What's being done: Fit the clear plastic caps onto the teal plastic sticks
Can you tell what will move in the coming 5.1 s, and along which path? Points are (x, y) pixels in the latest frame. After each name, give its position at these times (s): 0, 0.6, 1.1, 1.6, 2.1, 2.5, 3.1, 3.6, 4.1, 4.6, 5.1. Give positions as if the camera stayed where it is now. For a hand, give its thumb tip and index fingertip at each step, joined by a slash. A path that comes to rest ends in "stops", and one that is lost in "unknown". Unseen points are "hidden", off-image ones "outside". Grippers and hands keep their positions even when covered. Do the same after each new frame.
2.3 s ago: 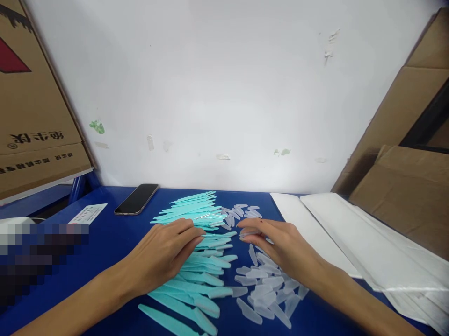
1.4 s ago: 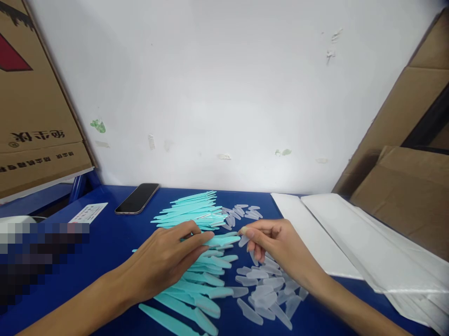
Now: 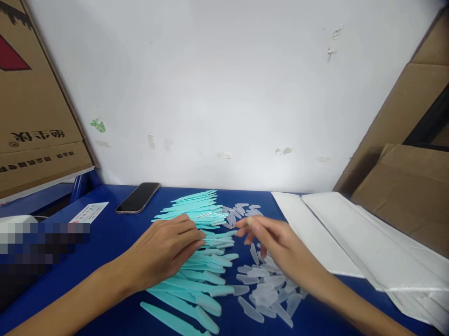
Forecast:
teal plastic stick: hidden hidden hidden (191, 228) (193, 228) (198, 230) (200, 231) (187, 244) hidden hidden hidden
clear plastic cap: hidden hidden (280, 226) (269, 227) (248, 224) (244, 231) (243, 232) (227, 240) hidden hidden hidden
left hand: (201, 240)/(204, 243) (187, 227)/(189, 233) (183, 227)/(183, 235) (180, 227)/(181, 237) (188, 229)/(203, 227) (187, 233)/(206, 227) (188, 233)/(207, 227) (198, 240)/(217, 236) (194, 230)/(199, 235) (190, 224)/(195, 226) (182, 224)/(185, 222)
right hand: (250, 219)/(235, 229) (261, 213)/(255, 219) (278, 225)/(280, 226) (275, 225)/(270, 230) (252, 226)/(243, 223) (246, 233)/(236, 231) (245, 233)/(236, 231) (244, 248)/(230, 239) (257, 222)/(247, 221) (255, 223)/(246, 222) (253, 230)/(249, 233)

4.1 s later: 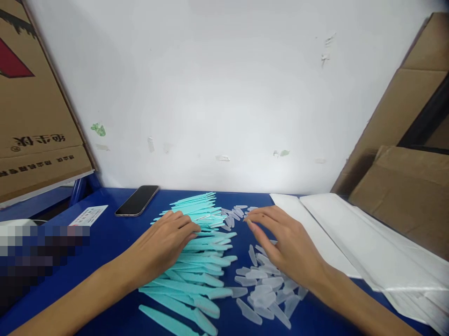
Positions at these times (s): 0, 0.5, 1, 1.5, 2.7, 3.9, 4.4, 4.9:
teal plastic stick: hidden hidden (192, 228) (193, 229) (192, 228) (183, 248) hidden hidden
clear plastic cap: hidden hidden hidden hidden (240, 242) (221, 246) hidden hidden
left hand: (193, 233)/(197, 238) (189, 226)/(193, 228) (181, 226)/(184, 225) (183, 227)/(182, 227) (189, 226)/(192, 229) (201, 251)/(209, 253) (193, 239)/(199, 243) (190, 231)/(192, 238)
right hand: (254, 224)/(245, 223) (253, 225)/(244, 224) (251, 232)/(247, 235) (250, 233)/(259, 237) (242, 242)/(240, 244) (252, 253)/(230, 246) (250, 241)/(237, 223) (254, 235)/(244, 230)

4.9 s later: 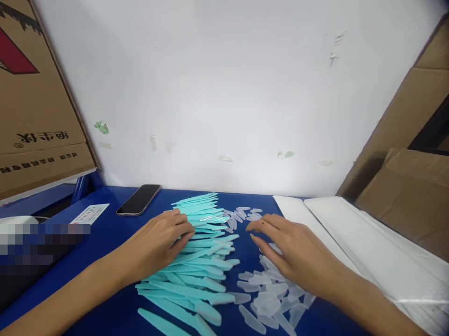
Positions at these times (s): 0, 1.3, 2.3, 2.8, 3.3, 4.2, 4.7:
teal plastic stick: hidden (200, 229) (202, 231) (197, 240) (186, 251) hidden hidden
clear plastic cap: hidden (257, 254) (250, 230) (242, 239) (231, 250) hidden hidden
left hand: (192, 232)/(194, 240) (191, 226)/(191, 231) (195, 229)/(197, 233) (199, 243)/(206, 246) (195, 244)/(215, 246) (191, 243)/(194, 251) (187, 225)/(190, 222)
right hand: (259, 238)/(248, 233) (258, 254)/(260, 258) (256, 233)/(247, 227) (251, 243)/(242, 242) (245, 252)/(238, 252) (258, 239)/(250, 238) (267, 225)/(264, 228)

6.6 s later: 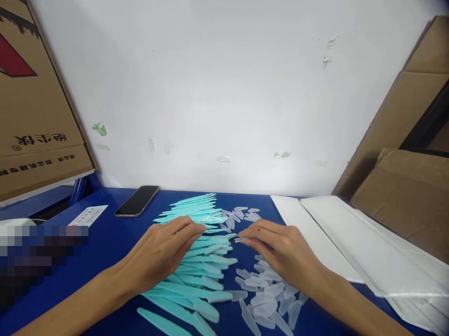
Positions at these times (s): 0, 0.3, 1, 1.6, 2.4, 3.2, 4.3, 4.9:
teal plastic stick: (191, 239) (187, 243) (196, 237) (196, 237) (183, 249) (184, 252) hidden hidden
clear plastic cap: (243, 240) (243, 238) (240, 234) (239, 235) (221, 245) (222, 251) hidden hidden
left hand: (196, 235)/(205, 230) (199, 242)/(209, 237) (197, 239)/(208, 233) (196, 240)/(208, 232) (196, 251)/(218, 248) (193, 252)/(217, 255) (197, 240)/(204, 240) (199, 249)/(209, 244)
right hand: (247, 241)/(238, 239) (246, 242)/(239, 239) (250, 237)/(239, 229) (250, 239)/(238, 231) (241, 260)/(230, 248) (242, 263)/(229, 252) (247, 243)/(252, 245) (247, 244)/(254, 249)

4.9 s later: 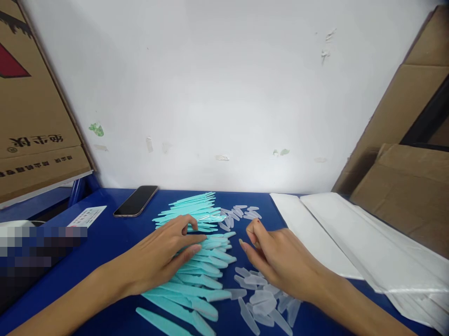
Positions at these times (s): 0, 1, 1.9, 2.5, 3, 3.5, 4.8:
teal plastic stick: hidden hidden (192, 226) (195, 223) (193, 224) (193, 236) (182, 249)
clear plastic cap: hidden hidden hidden (253, 246) (246, 224) (240, 232) (221, 245)
left hand: (197, 248)/(207, 243) (193, 235)/(198, 238) (188, 225)/(188, 230) (191, 227)/(196, 228) (193, 230)/(201, 223) (194, 239)/(202, 238) (196, 255)/(214, 248)
right hand: (245, 243)/(252, 247) (245, 245)/(252, 250) (263, 233)/(263, 231) (254, 241)/(256, 247) (252, 229)/(241, 225) (246, 237)/(233, 230) (248, 254)/(227, 243)

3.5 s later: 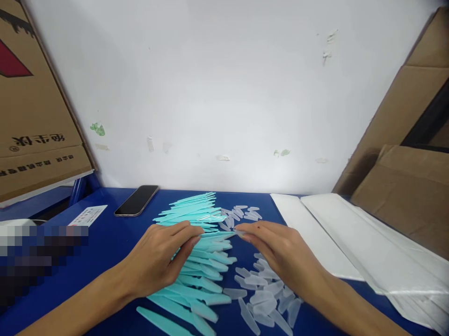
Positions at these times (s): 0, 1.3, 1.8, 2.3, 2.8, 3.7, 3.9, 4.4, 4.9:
teal plastic stick: (194, 236) (183, 249) hidden hidden hidden hidden hidden hidden hidden
clear plastic cap: (241, 232) (222, 245) hidden hidden hidden hidden hidden hidden hidden
teal plastic stick: hidden hidden hidden hidden hidden (189, 225) (191, 225) (198, 225) (201, 229)
clear plastic cap: hidden hidden hidden hidden (268, 239) (254, 223) (250, 224) (245, 227) (241, 241)
left hand: (195, 239)/(203, 237) (196, 255)/(215, 248) (200, 248)/(202, 254) (196, 237)/(198, 244) (184, 225)/(185, 226) (179, 220)/(182, 227) (186, 220)/(187, 222) (185, 227)/(198, 225) (187, 232)/(201, 228)
right hand: (246, 237)/(234, 230) (249, 254)/(228, 243) (249, 238)/(238, 238) (257, 222)/(253, 225) (269, 235)/(277, 240) (265, 229)/(248, 223) (254, 226)/(247, 225) (250, 231)/(239, 226) (243, 242)/(231, 236)

